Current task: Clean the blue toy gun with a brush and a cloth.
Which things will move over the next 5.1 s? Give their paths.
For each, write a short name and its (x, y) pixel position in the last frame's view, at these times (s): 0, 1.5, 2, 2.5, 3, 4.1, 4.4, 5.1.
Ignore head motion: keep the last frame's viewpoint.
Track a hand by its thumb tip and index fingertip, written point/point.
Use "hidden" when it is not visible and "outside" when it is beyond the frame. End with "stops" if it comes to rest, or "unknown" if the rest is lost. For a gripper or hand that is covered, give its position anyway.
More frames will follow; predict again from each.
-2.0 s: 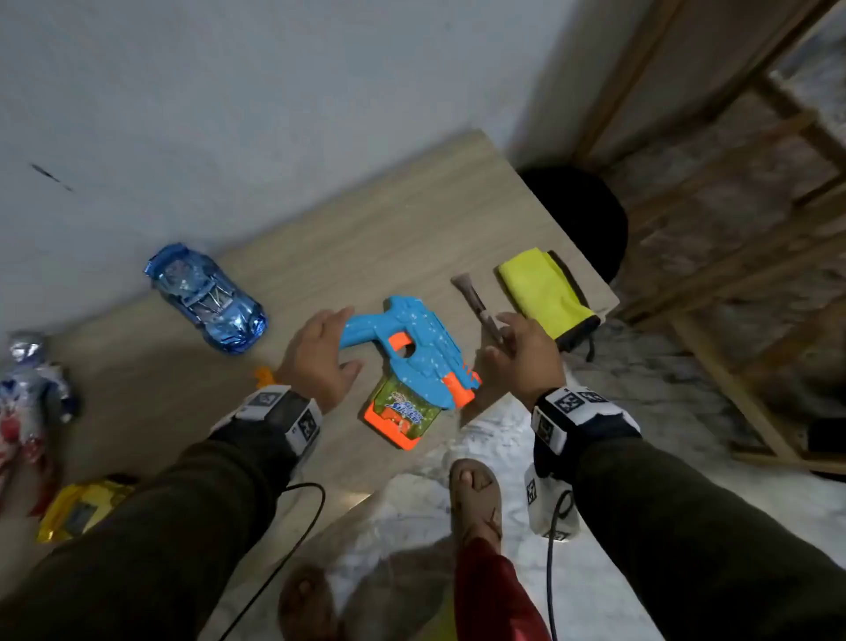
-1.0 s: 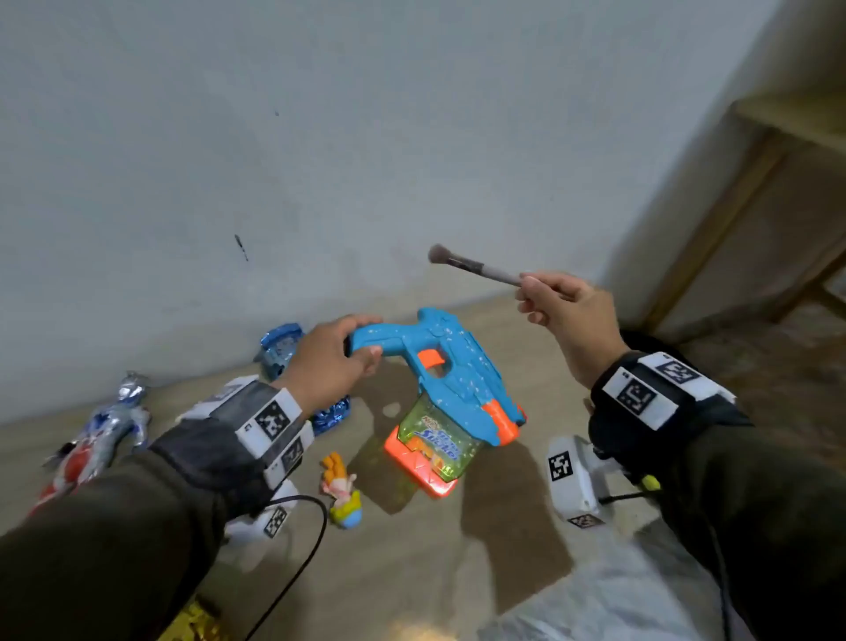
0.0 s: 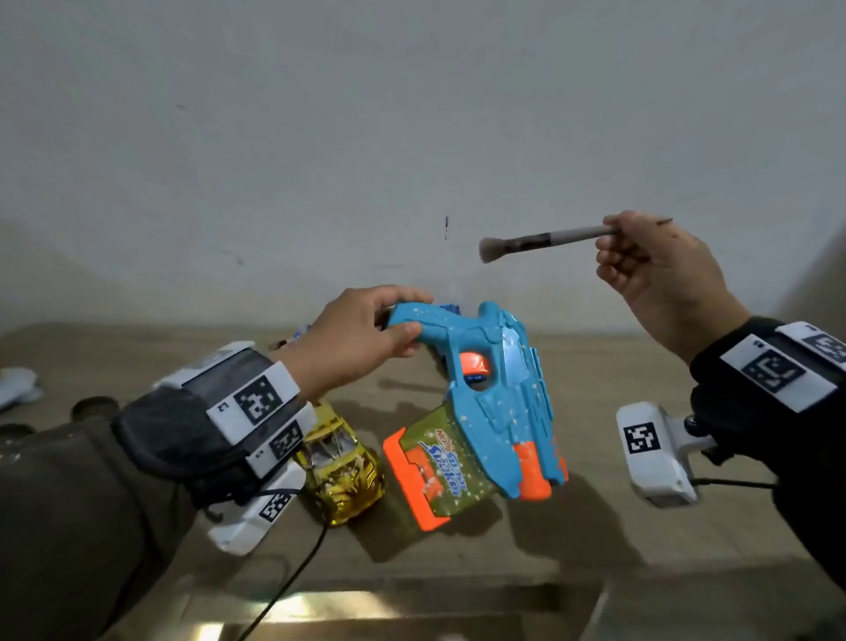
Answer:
blue and orange toy gun: (482, 403) outside outside outside (326, 586) (271, 586) (276, 604) (264, 609)
gray makeup brush: (571, 235) (464, 469) (536, 460) (450, 499) (467, 435) (458, 544) (418, 577) (369, 634)
left hand: (417, 325)/(434, 299) (353, 505)/(379, 471) (281, 479)/(284, 435) (217, 505)/(205, 475) (214, 471)/(207, 441) (152, 472)/(138, 443) (168, 476)/(153, 442) (168, 475)/(149, 444)
right hand: (621, 213)/(608, 220) (526, 400)/(487, 433) (620, 382)/(564, 417) (499, 406)/(464, 443) (541, 389)/(498, 420) (499, 440)/(472, 490) (450, 479)/(428, 520) (408, 546)/(387, 575)

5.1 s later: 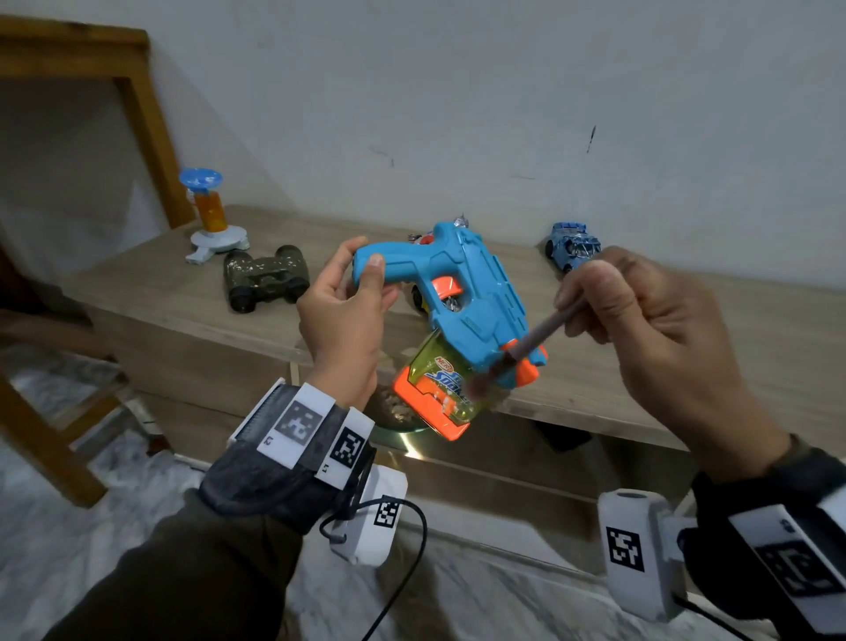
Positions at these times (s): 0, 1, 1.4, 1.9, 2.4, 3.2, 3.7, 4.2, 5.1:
blue and orange toy gun: (459, 320) (456, 319) (466, 323) (476, 340) (533, 355) (590, 362) (583, 357) (607, 367) (789, 433)
gray makeup brush: (539, 333) (533, 324) (552, 312) (570, 346) (603, 319) (723, 318) (703, 305) (813, 281) outside
left hand: (377, 257)/(367, 234) (367, 252)/(354, 231) (383, 253)/(373, 230) (400, 255)/(391, 229) (464, 264)/(460, 235) (528, 265)/(526, 234) (528, 260)/(522, 229) (539, 263)/(529, 233) (754, 308)/(751, 275)
right hand: (587, 262)/(555, 304) (568, 283)/(534, 330) (611, 256)/(571, 298) (612, 260)/(580, 312) (686, 265)/(633, 303) outside/(797, 279) (830, 256)/(752, 284) outside outside

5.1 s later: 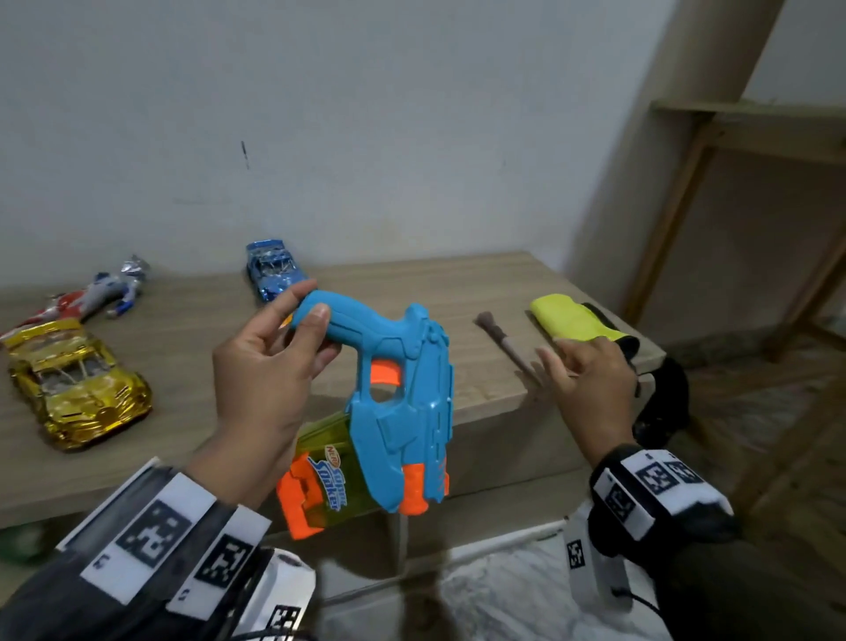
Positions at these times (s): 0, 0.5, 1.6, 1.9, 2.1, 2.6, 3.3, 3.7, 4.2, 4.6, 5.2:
blue and orange toy gun: (383, 412) (413, 413) (130, 464) (12, 433) (53, 446) (17, 423) (81, 470) (71, 441) outside (28, 438) outside
yellow cloth: (579, 324) (570, 318) outside outside outside outside outside outside outside outside outside
left hand: (320, 306)/(313, 274) (361, 310)/(368, 283) outside outside outside outside outside outside outside outside outside
right hand: (541, 350)/(556, 347) (553, 340)/(568, 318) (17, 385)/outside (64, 458)/outside (62, 347)/outside outside (8, 443)/outside (106, 335)/(55, 304) outside (44, 322)/(3, 249) outside

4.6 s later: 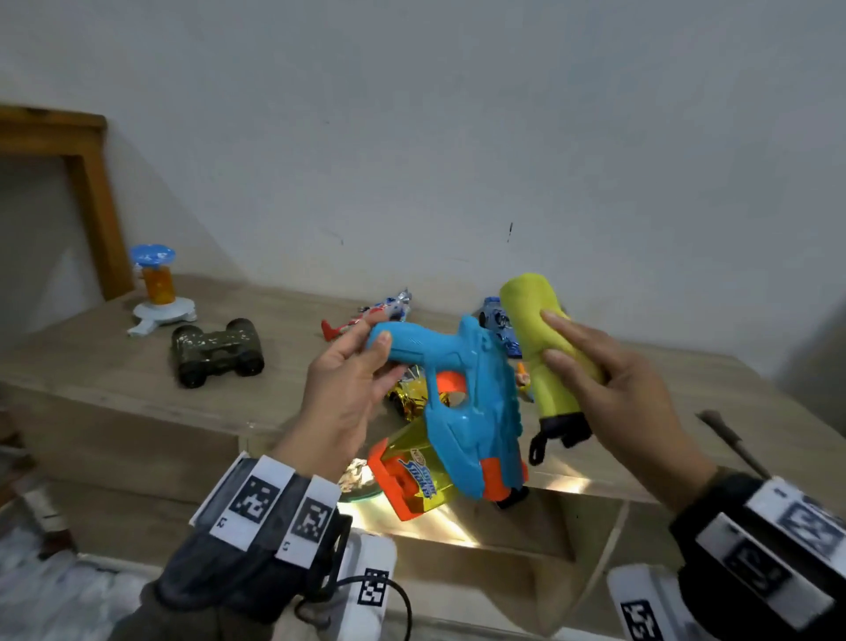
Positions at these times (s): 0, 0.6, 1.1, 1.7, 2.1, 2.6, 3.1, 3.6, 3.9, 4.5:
blue and orange toy gun: (456, 412) (468, 402) (533, 399) (529, 444) (478, 381) (653, 441) (694, 402) (806, 388) (766, 380) (706, 388)
yellow cloth: (546, 350) (525, 416) (493, 432) (562, 380) (543, 408) (653, 354) (725, 392) outside (826, 423) (799, 433)
left hand: (387, 335)/(391, 312) (430, 338)/(426, 321) (420, 359)/(422, 319) (437, 370)/(441, 323) (447, 343)/(442, 309) (535, 350)/(542, 322) (568, 301)/(560, 296) (652, 285)/(657, 283) (648, 299)/(655, 299) (621, 317)/(618, 315)
right hand: (537, 354)/(538, 311) (496, 462)/(516, 375) (508, 462)/(476, 411) (568, 391)/(549, 365) (547, 461)/(537, 398) (646, 350)/(651, 291) (736, 424)/(707, 385) outside/(841, 381) (820, 423)/(811, 398) (750, 472)/(745, 451)

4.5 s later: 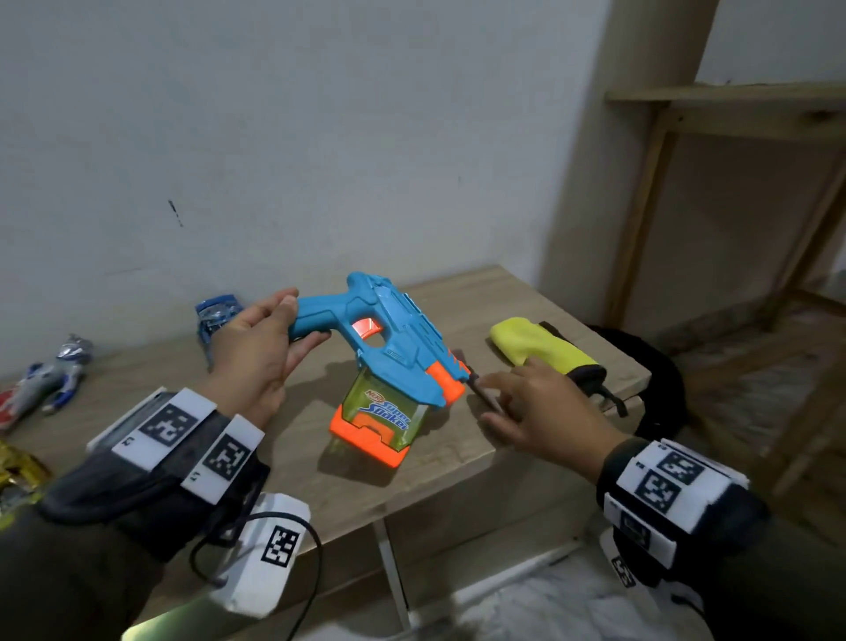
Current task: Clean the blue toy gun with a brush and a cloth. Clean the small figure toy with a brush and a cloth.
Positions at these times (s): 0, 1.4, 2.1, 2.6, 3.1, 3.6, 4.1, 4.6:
blue and orange toy gun: (386, 361) (388, 301) stops
gray makeup brush: (484, 393) (437, 241) (393, 227) (322, 315) (326, 331) (296, 339) (141, 440) (112, 520)
small figure with orange pants: (237, 410) (237, 410) (237, 410) (237, 410) (256, 412) (238, 385) (130, 513) (138, 508)
left hand: (293, 295)/(298, 290) (349, 277)/(350, 268) (290, 256)/(296, 242) (224, 388)/(242, 366) (243, 429)/(265, 389) (243, 404)/(250, 390) (116, 498)/(140, 472) (122, 504)/(141, 457)
right hand: (485, 415)/(481, 390) (453, 242)/(446, 240) (415, 229)/(408, 227) (354, 307)/(347, 308) (359, 326)/(352, 330) (336, 330)/(326, 335) (220, 368)/(195, 396) (175, 420)/(169, 452)

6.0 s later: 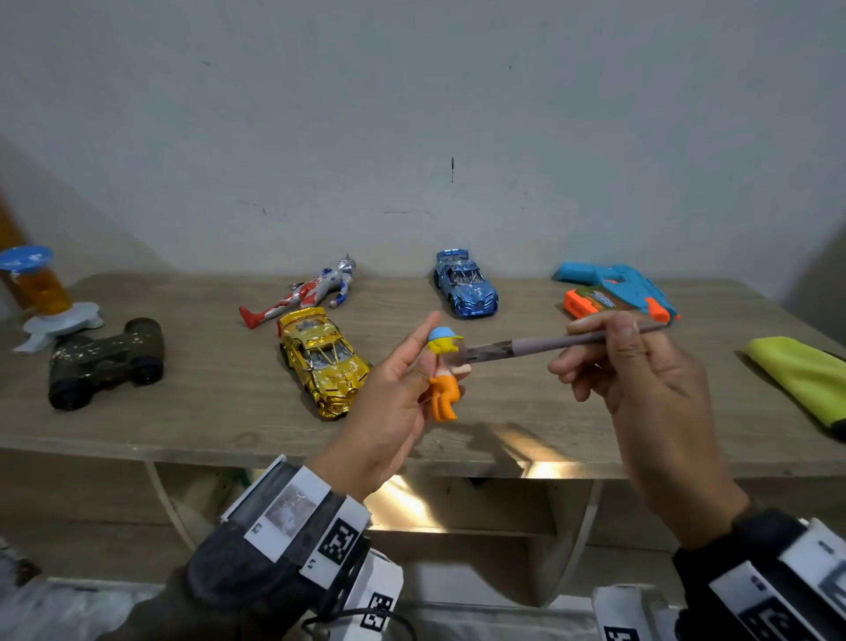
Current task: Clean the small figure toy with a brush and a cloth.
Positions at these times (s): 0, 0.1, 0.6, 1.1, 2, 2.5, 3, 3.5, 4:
gray makeup brush: (555, 341) (549, 342) (538, 340) (520, 355) (716, 310) (754, 398) (751, 404) stops
yellow cloth: (802, 378) (802, 378) (802, 378) (802, 378) (802, 378) (802, 378) (791, 367) (698, 317) (593, 291)
small figure with orange pants: (443, 374) (440, 369) (435, 362) (434, 369) (509, 358) (669, 360) (699, 370) (679, 371) (550, 332)
left hand: (434, 350)/(443, 312) (429, 344)/(439, 309) (436, 360)/(435, 320) (413, 338)/(419, 314) (506, 334)/(498, 301) (658, 332)/(682, 326) (690, 339)/(715, 332) (664, 336)/(691, 310) (526, 291)/(542, 264)
right hand: (625, 323)/(574, 333) (622, 326)/(568, 333) (612, 329)/(552, 333) (579, 335)/(529, 341) (787, 317)/(745, 305) (767, 408)/(767, 395) (787, 380)/(793, 358) (719, 340)/(703, 306) (599, 295)/(584, 252)

